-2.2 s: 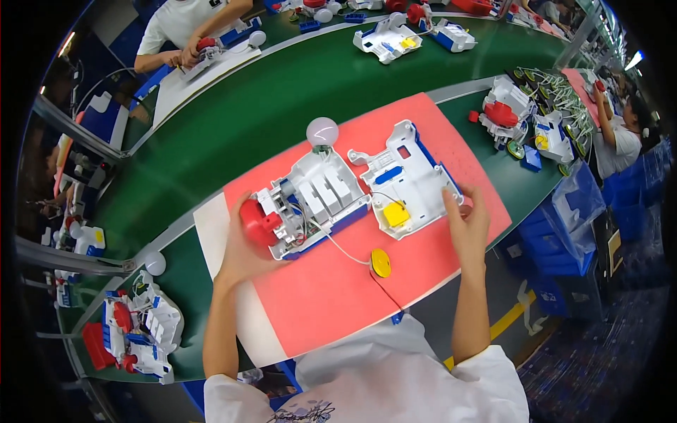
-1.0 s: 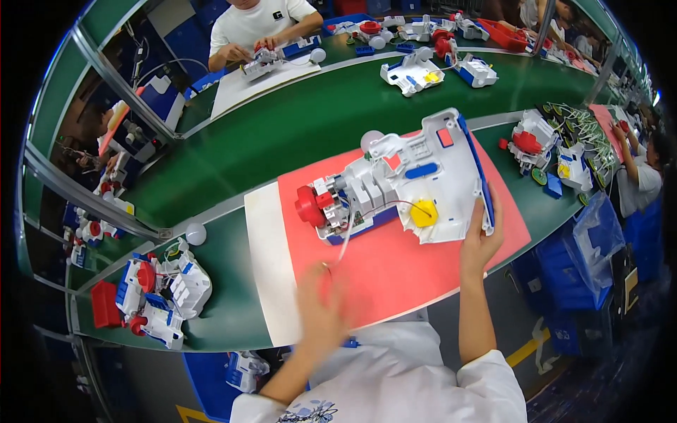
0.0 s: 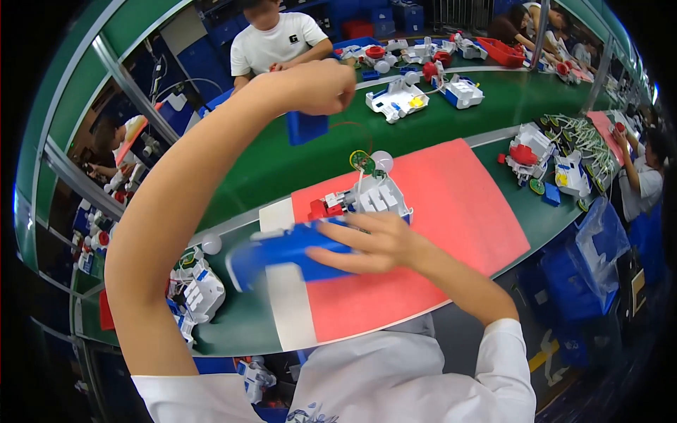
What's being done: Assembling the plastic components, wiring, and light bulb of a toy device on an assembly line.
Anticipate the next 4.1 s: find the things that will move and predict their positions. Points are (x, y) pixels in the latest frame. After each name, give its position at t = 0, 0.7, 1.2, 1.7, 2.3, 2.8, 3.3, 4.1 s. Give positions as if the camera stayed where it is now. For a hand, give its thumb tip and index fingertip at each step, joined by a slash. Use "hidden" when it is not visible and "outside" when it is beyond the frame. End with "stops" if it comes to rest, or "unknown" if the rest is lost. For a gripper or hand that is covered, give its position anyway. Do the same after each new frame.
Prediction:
white and blue toy body with red nozzle and bulb: (372, 201) (372, 201) (372, 201) (372, 201) (372, 201) (386, 194) (376, 204) (366, 205)
white and blue cover shell with yellow speaker: (291, 254) (280, 275) (279, 269) stops
yellow disc with green circuit board: (362, 162) (395, 181) (388, 203) (420, 241) (403, 210) (418, 211) (412, 205) (410, 211)
blue battery holder: (308, 126) (380, 214) (348, 251) (464, 193) (406, 263) (369, 254) stops
left hand: (330, 107)/(333, 109) (399, 176)/(405, 176) (332, 219)/(349, 218) (386, 225)/(389, 216) (391, 260)/(387, 265) (386, 215)/(378, 187) (390, 222)/(376, 202) (386, 227)/(379, 207)
right hand: (331, 251)/(314, 253) (339, 306)/(323, 301) (385, 210)/(381, 192) (401, 245)/(414, 226) (398, 209)/(391, 199) (424, 221)/(412, 207) (415, 211)/(407, 195) (415, 216)/(405, 202)

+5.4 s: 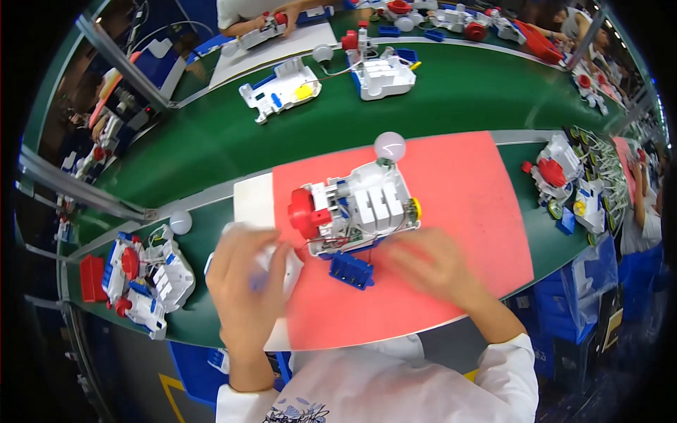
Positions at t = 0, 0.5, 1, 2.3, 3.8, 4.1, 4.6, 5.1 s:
white and blue cover shell with yellow speaker: (259, 266) (259, 266) (259, 266) (259, 266) (259, 266) (245, 287) (202, 270) (296, 167)
blue battery holder: (351, 271) (333, 264) (341, 239) (369, 210) (336, 246) (342, 247) stops
left hand: (298, 257)/(289, 233) (343, 277)/(337, 266) (330, 253)/(320, 237) (354, 255)/(365, 217) (248, 255)/(225, 237) (229, 268)/(217, 268) (149, 255)/(145, 228) (328, 259)/(326, 250)
right hand: (391, 263)/(381, 243) (358, 270)/(347, 238) (374, 238)/(344, 225) (399, 213)/(388, 197) (366, 249)/(347, 229) (273, 328)/(247, 278) (256, 317)/(235, 218) (328, 237)/(312, 144)

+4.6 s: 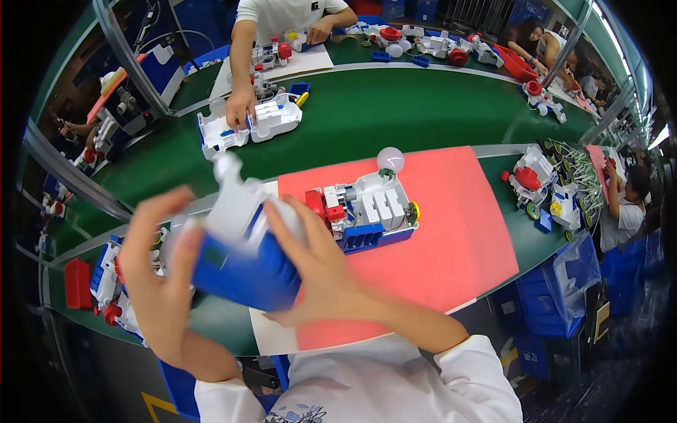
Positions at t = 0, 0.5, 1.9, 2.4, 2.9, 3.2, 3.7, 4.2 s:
white and blue cover shell with yellow speaker: (243, 245) (346, 155) (425, 156) (417, 160) (400, 162) (398, 164) (392, 163) (291, 235)
left hand: (182, 229)/(176, 203) (341, 257)/(340, 248) (339, 258)/(343, 249) (344, 257)/(347, 249) (346, 263)/(348, 253) (352, 259)/(360, 240) (351, 266)/(352, 250) (240, 254)/(253, 228)
right hand: (276, 307)/(270, 204) (367, 218)/(340, 147) (397, 215)/(358, 148) (399, 207)/(354, 157) (403, 208)/(355, 168) (409, 205)/(363, 164) (392, 225)/(356, 160) (360, 249)/(347, 209)

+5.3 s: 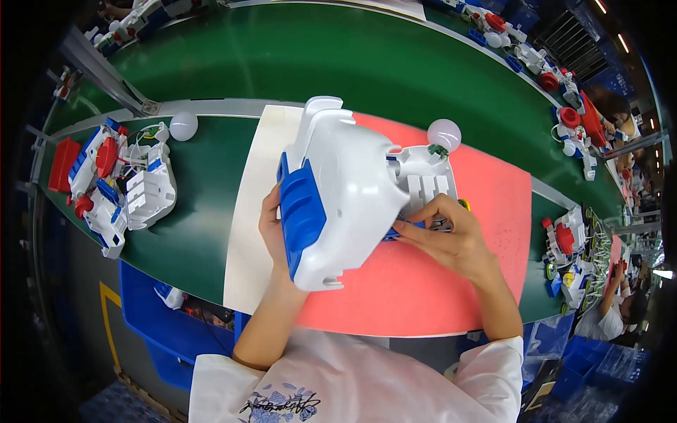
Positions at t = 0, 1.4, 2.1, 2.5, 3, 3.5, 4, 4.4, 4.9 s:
white and blue toy body with red nozzle and bulb: (418, 185) (418, 185) (418, 185) (418, 185) (418, 185) (418, 185) (418, 185) (387, 203) (389, 207)
white and blue cover shell with yellow speaker: (333, 196) (365, 159) (406, 143) (393, 137) (512, 179) (428, 157) (407, 188) (402, 190) (398, 198)
left hand: (274, 186)/(304, 169) (293, 142)/(334, 118) (430, 108)/(414, 115) (325, 170)/(347, 146) (441, 221)/(444, 208) (401, 112)/(421, 123) (343, 120)/(349, 117) (343, 192)/(329, 153) (348, 198)/(330, 158)
right hand: (404, 239)/(398, 228) (406, 243)/(391, 233) (411, 226)/(432, 100) (440, 214)/(405, 98) (540, 251)/(509, 162) (469, 220)/(427, 115) (448, 232)/(400, 157) (447, 235)/(394, 167) (440, 239)/(389, 178)

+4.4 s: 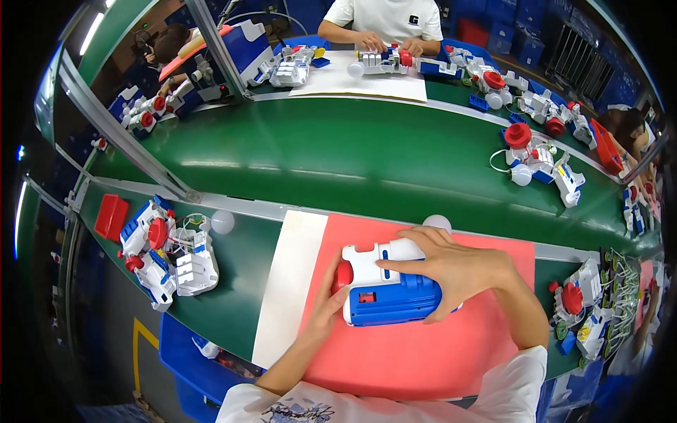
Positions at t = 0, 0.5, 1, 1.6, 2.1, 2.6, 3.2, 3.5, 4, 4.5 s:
white and blue toy body with red nozzle and bulb: (394, 288) (393, 291) (401, 303) (411, 338) (415, 330) (350, 321) (343, 273) (300, 147) (250, 154) (250, 154)
white and blue cover shell with yellow speaker: (394, 283) (390, 288) (403, 312) (417, 360) (416, 351) (347, 350) (329, 286) (299, 157) (248, 160) (248, 160)
yellow disc with green circuit board: hidden hidden hidden hidden hidden (339, 321) (285, 237) (334, 156) (281, 161) (281, 161)
open white and blue toy body: (541, 160) (541, 160) (541, 160) (541, 160) (541, 160) (541, 160) (541, 160) (541, 160) (462, 139) (458, 318)
white and blue cover shell with yellow speaker: (568, 182) (568, 182) (568, 182) (568, 182) (568, 182) (568, 182) (568, 182) (568, 182) (518, 166) (519, 312)
white wired light bulb: (520, 174) (520, 174) (520, 174) (520, 174) (520, 174) (520, 174) (520, 174) (520, 174) (449, 165) (395, 243)
red nozzle with white motor assembly: (518, 136) (518, 136) (518, 136) (518, 136) (518, 136) (518, 136) (518, 136) (518, 136) (450, 117) (426, 308)
left hand: (345, 287)/(339, 251) (350, 291)/(339, 255) (358, 268)/(358, 248) (375, 380)/(378, 323) (374, 366)/(380, 306) (252, 286)/(303, 248) (241, 219)/(288, 196) (317, 143)/(305, 119) (301, 187)/(297, 162) (377, 284)/(394, 224)
right hand: (432, 319)/(384, 266) (429, 321)/(382, 275) (424, 312)/(449, 262) (414, 370)/(443, 314) (406, 356)/(442, 304) (327, 334)/(399, 280) (337, 319)/(390, 260) (481, 202)/(502, 182) (462, 163)/(479, 155) (447, 355)/(464, 347)

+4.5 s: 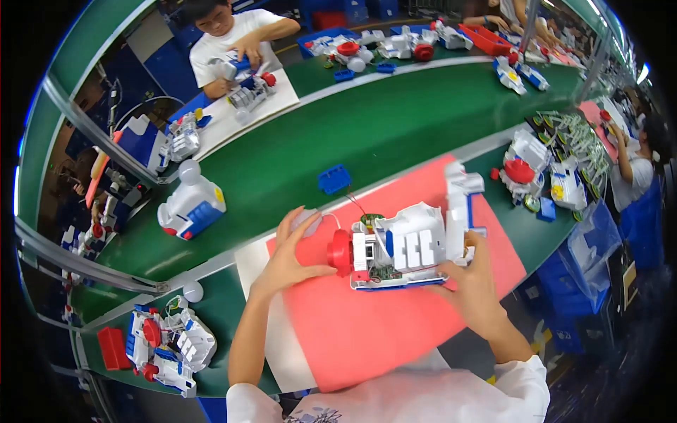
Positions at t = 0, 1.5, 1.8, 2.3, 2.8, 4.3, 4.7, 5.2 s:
open white and blue toy body: (402, 249) (407, 266) (407, 266) (407, 266) (407, 266) (407, 266) (409, 269) (399, 277)
white and blue cover shell with yellow speaker: (461, 211) (488, 247) stops
blue battery holder: (334, 180) (315, 178) (379, 358) (358, 371) stops
white wired light bulb: (306, 222) (273, 317) (273, 317) (258, 319) (374, 186) (432, 212) stops
red nozzle with white motor assembly: (345, 252) (342, 287) (346, 283) (334, 285) (347, 286) (340, 284) (343, 271) (360, 251)
yellow disc with green circuit board: (371, 220) (382, 226) (399, 301) (351, 321) stops
left hand: (332, 268)/(315, 212) (357, 309)/(315, 274) (285, 325)/(260, 295) (271, 327)/(251, 297) (376, 211)/(366, 155) (345, 285)/(339, 260) (348, 275)/(340, 245) (346, 242)/(314, 212)
right hand: (433, 289)/(441, 272) (323, 196)/(324, 177) (408, 374)/(390, 357) (333, 292)/(320, 256) (358, 197)/(376, 146) (433, 219)/(411, 211) (435, 229)/(415, 207) (376, 278)/(373, 223)

